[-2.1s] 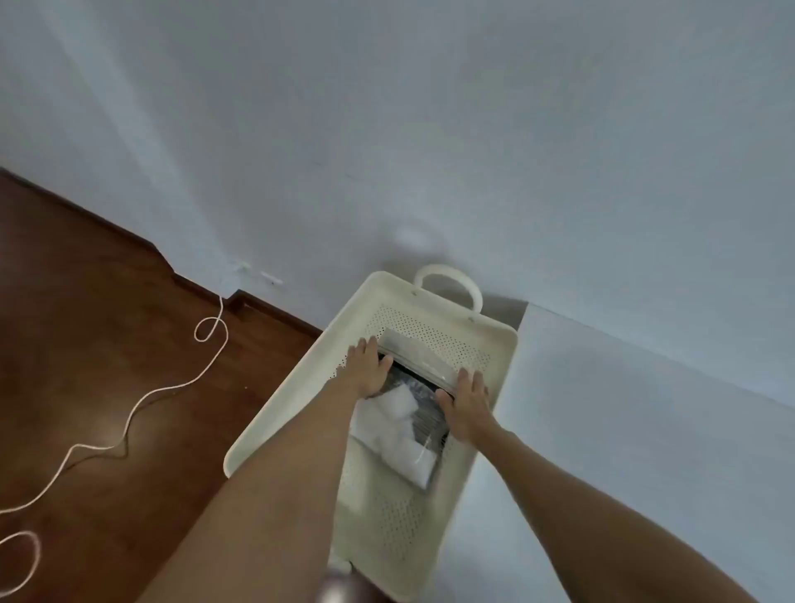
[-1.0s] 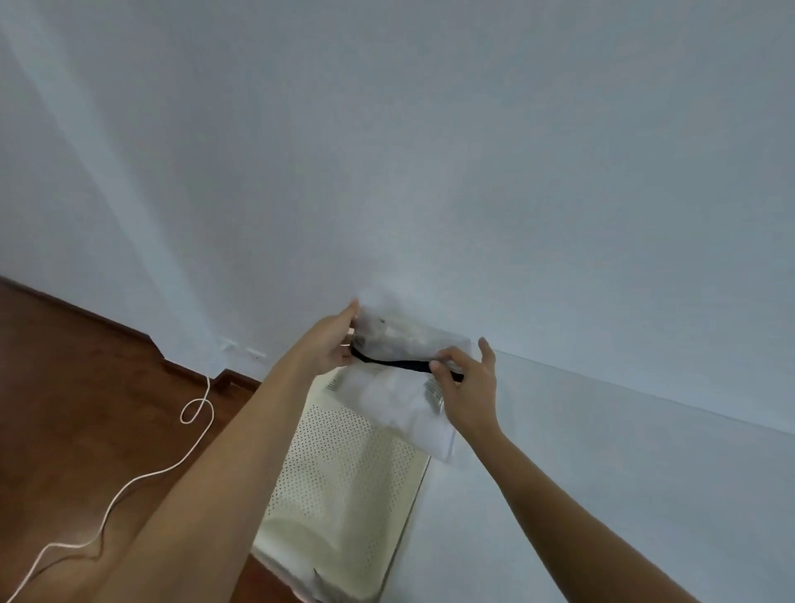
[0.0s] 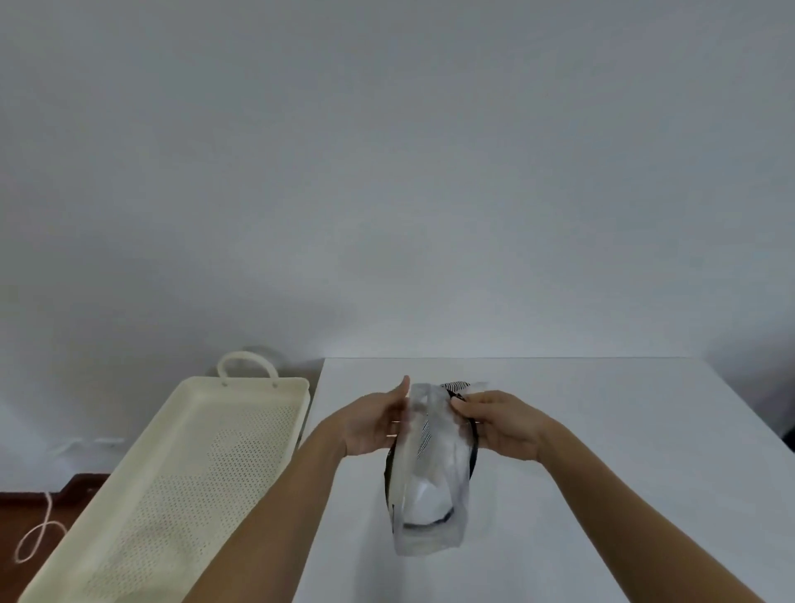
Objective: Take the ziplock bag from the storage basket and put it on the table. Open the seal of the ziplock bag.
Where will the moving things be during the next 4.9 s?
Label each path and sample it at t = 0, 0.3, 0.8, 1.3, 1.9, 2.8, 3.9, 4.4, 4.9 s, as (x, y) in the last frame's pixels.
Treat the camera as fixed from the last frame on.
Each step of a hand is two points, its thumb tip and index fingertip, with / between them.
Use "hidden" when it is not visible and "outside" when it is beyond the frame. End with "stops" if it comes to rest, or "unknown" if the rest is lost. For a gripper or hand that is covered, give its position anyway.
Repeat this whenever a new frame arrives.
clear ziplock bag with black seal and white pads: (430, 466) (426, 442) (418, 405) (415, 399) (431, 398) (436, 400) (428, 383) (431, 386) (434, 390)
left hand: (412, 377)/(424, 412) (410, 404)/(396, 404) (399, 356)/(392, 351) (402, 331)/(399, 344) (432, 350)/(435, 334) (438, 354)/(435, 349) (443, 335)/(445, 341) (430, 321)/(433, 339) (445, 318)/(441, 326)
right hand: (448, 405)/(443, 414) (446, 412)/(452, 418) (433, 360)/(433, 362) (453, 369)/(453, 379) (445, 353)/(448, 351) (452, 350)/(453, 359) (471, 324)/(474, 343) (472, 367)/(489, 365) (467, 352)/(472, 358)

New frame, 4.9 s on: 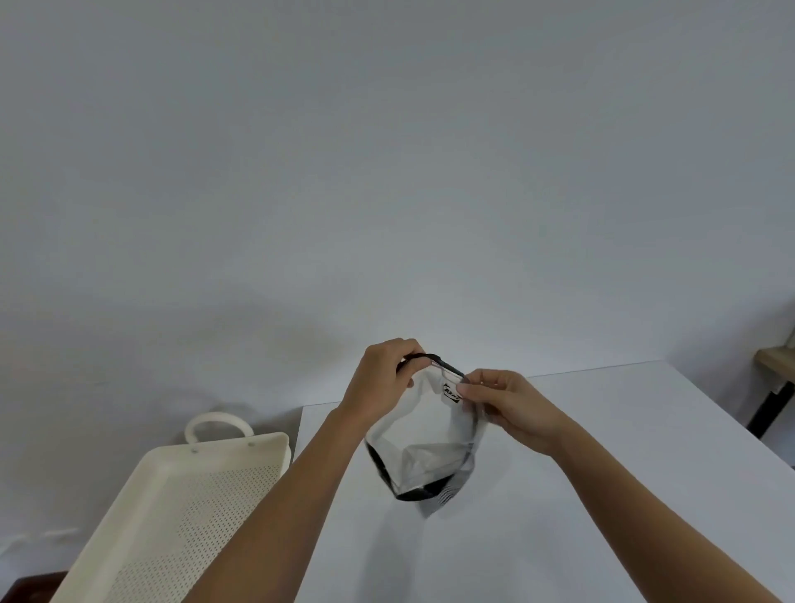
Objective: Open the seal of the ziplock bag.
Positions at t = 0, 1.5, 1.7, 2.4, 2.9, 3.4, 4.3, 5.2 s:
clear ziplock bag with black seal and white pads: (425, 438) (446, 438) (465, 430) (446, 427) (462, 433) (407, 437) (457, 424) (436, 419)
left hand: (426, 358)/(423, 367) (404, 372)/(426, 364) (421, 380)/(418, 377) (413, 358)/(398, 363) (400, 377)/(394, 377) (413, 371)/(410, 373) (415, 411)/(400, 428) (390, 407)/(389, 418)
right hand: (453, 393)/(459, 398) (452, 396)/(469, 405) (475, 383)/(482, 391) (461, 409)/(471, 402) (490, 380)/(488, 395) (426, 417)/(437, 407) (476, 345)/(487, 340) (460, 357)/(472, 355)

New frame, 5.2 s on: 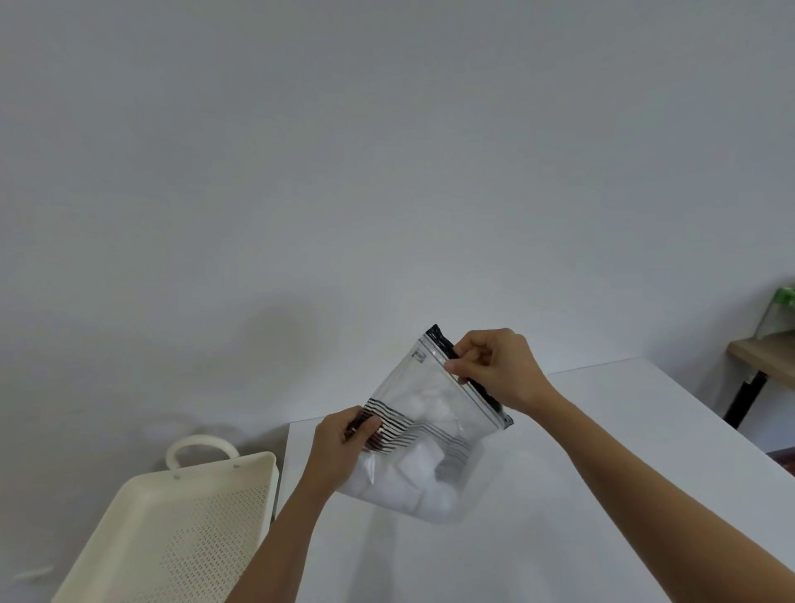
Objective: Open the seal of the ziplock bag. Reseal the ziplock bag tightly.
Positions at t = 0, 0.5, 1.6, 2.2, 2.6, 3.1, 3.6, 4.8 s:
clear ziplock bag with black seal and white pads: (422, 430) (406, 435) (409, 457) (410, 406) (422, 410) (420, 390) (416, 389) (430, 391)
left hand: (377, 420)/(376, 431) (362, 431)/(369, 433) (418, 354)/(417, 353) (434, 317)/(430, 323) (360, 363)/(356, 359) (346, 343)/(341, 341) (348, 331)/(342, 336) (380, 337)/(374, 344)
right hand: (444, 367)/(455, 364) (450, 344)/(461, 337) (429, 420)/(447, 424) (424, 365)/(424, 366) (469, 352)/(467, 342) (483, 333)/(484, 332) (485, 329)/(491, 333) (472, 332)/(475, 337)

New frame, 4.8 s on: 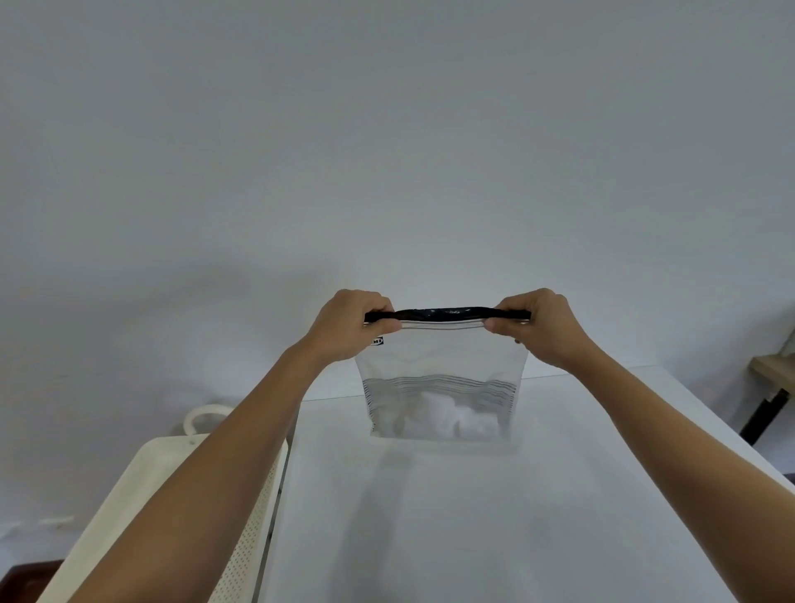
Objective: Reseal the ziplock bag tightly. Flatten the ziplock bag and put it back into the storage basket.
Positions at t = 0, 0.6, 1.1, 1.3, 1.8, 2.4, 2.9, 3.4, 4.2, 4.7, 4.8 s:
clear ziplock bag with black seal and white pads: (442, 377) (436, 377) (440, 390) (436, 393) (446, 393) (459, 392) (450, 407) (436, 394) (448, 575) stops
left hand: (397, 322)/(391, 328) (416, 322)/(403, 330) (431, 326)/(418, 332) (434, 325)/(422, 331) (444, 336)/(433, 337) (411, 348)/(398, 354) (389, 356)/(388, 359) (384, 376)/(379, 359) (392, 580)/(358, 562) (441, 584)/(412, 552) (441, 583)/(412, 551)
right hand: (488, 322)/(490, 327) (482, 322)/(478, 319) (480, 324)/(481, 334) (475, 330)/(468, 335) (469, 332)/(468, 338) (499, 324)/(503, 331) (518, 339)/(510, 344) (504, 345)/(506, 353) (479, 502)/(490, 483) (464, 573)/(474, 530) (463, 574)/(473, 530)

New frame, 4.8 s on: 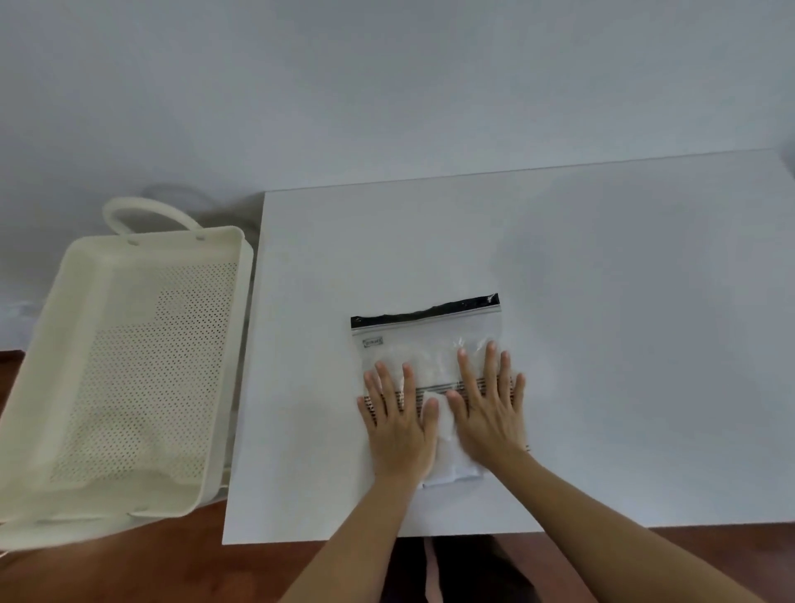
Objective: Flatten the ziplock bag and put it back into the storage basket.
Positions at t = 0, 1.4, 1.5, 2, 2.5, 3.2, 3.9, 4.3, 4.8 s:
clear ziplock bag with black seal and white pads: (437, 389) (437, 389) (437, 389) (438, 389) (435, 390) (437, 390) (440, 392) (442, 415) (279, 362)
left hand: (428, 398)/(399, 366) (430, 398)/(405, 368) (429, 398)/(405, 367) (428, 398)/(403, 365) (428, 366)/(404, 331) (431, 367)/(412, 338) (394, 382)/(387, 350) (375, 420)/(383, 401) (192, 417)/(190, 355)
right hand: (453, 390)/(469, 350) (452, 387)/(466, 349) (452, 387)/(466, 349) (454, 388)/(468, 349) (457, 356)/(465, 321) (452, 358)/(461, 323) (479, 363)/(483, 334) (502, 402)/(490, 377) (362, 337)/(345, 311)

